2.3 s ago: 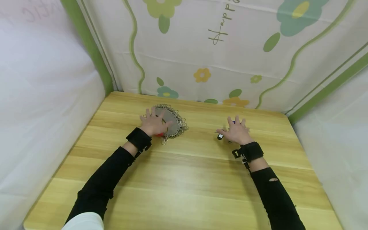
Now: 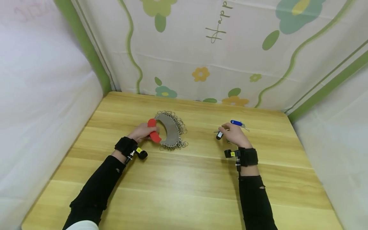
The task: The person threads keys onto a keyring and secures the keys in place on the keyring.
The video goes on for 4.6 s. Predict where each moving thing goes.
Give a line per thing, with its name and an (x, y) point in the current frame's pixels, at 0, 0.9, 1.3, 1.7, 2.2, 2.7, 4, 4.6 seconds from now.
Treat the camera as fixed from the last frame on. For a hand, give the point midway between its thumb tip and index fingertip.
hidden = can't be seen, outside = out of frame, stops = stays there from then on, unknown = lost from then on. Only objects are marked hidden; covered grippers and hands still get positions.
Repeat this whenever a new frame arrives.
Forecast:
metal key organizer with red handle and rings: (167, 130) (166, 130) (166, 131) (163, 133) (152, 133) (153, 133) (151, 130) (151, 130)
key with black tag: (220, 135) (219, 135) (219, 134) (218, 135) (219, 135) (219, 134) (216, 134) (210, 135)
left hand: (156, 130) (155, 125) (155, 127) (153, 130) (140, 129) (142, 126) (172, 125) (174, 129)
right hand: (220, 128) (220, 128) (220, 128) (218, 128) (218, 129) (220, 132) (219, 131) (214, 132)

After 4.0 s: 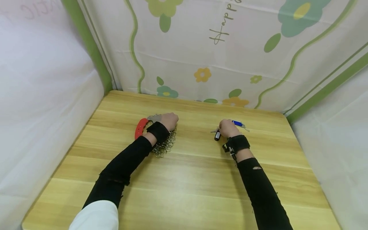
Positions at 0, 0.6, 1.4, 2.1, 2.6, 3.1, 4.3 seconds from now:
metal key organizer with red handle and rings: (153, 130) (153, 129) (155, 130) (158, 130) (159, 129) (162, 128) (163, 129)
key with black tag: (217, 134) (212, 135) (202, 130) (199, 130) (197, 130) (192, 128) (190, 131)
left hand: (174, 125) (176, 129) (179, 124) (181, 122) (183, 125) (186, 126) (183, 126)
right hand: (220, 131) (216, 132) (208, 128) (197, 124) (194, 127) (190, 125) (187, 127)

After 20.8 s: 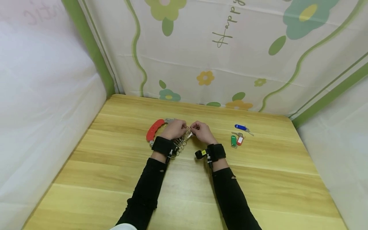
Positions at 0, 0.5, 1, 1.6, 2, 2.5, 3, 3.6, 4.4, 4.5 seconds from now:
metal key organizer with red handle and rings: (164, 133) (166, 134) (171, 139) (165, 133) stops
key with green tag: (233, 141) (233, 141) (233, 141) (233, 141) (233, 141) (232, 142) (231, 142) (219, 139) (201, 136) (201, 136)
left hand: (186, 129) (182, 129) (173, 130) (183, 139) (185, 140) (186, 140) (186, 138) (183, 134) (185, 137) (185, 136)
right hand: (190, 129) (191, 130) (193, 129) (214, 129) (232, 137) (234, 146) (232, 144) (224, 136) (200, 130) (198, 130)

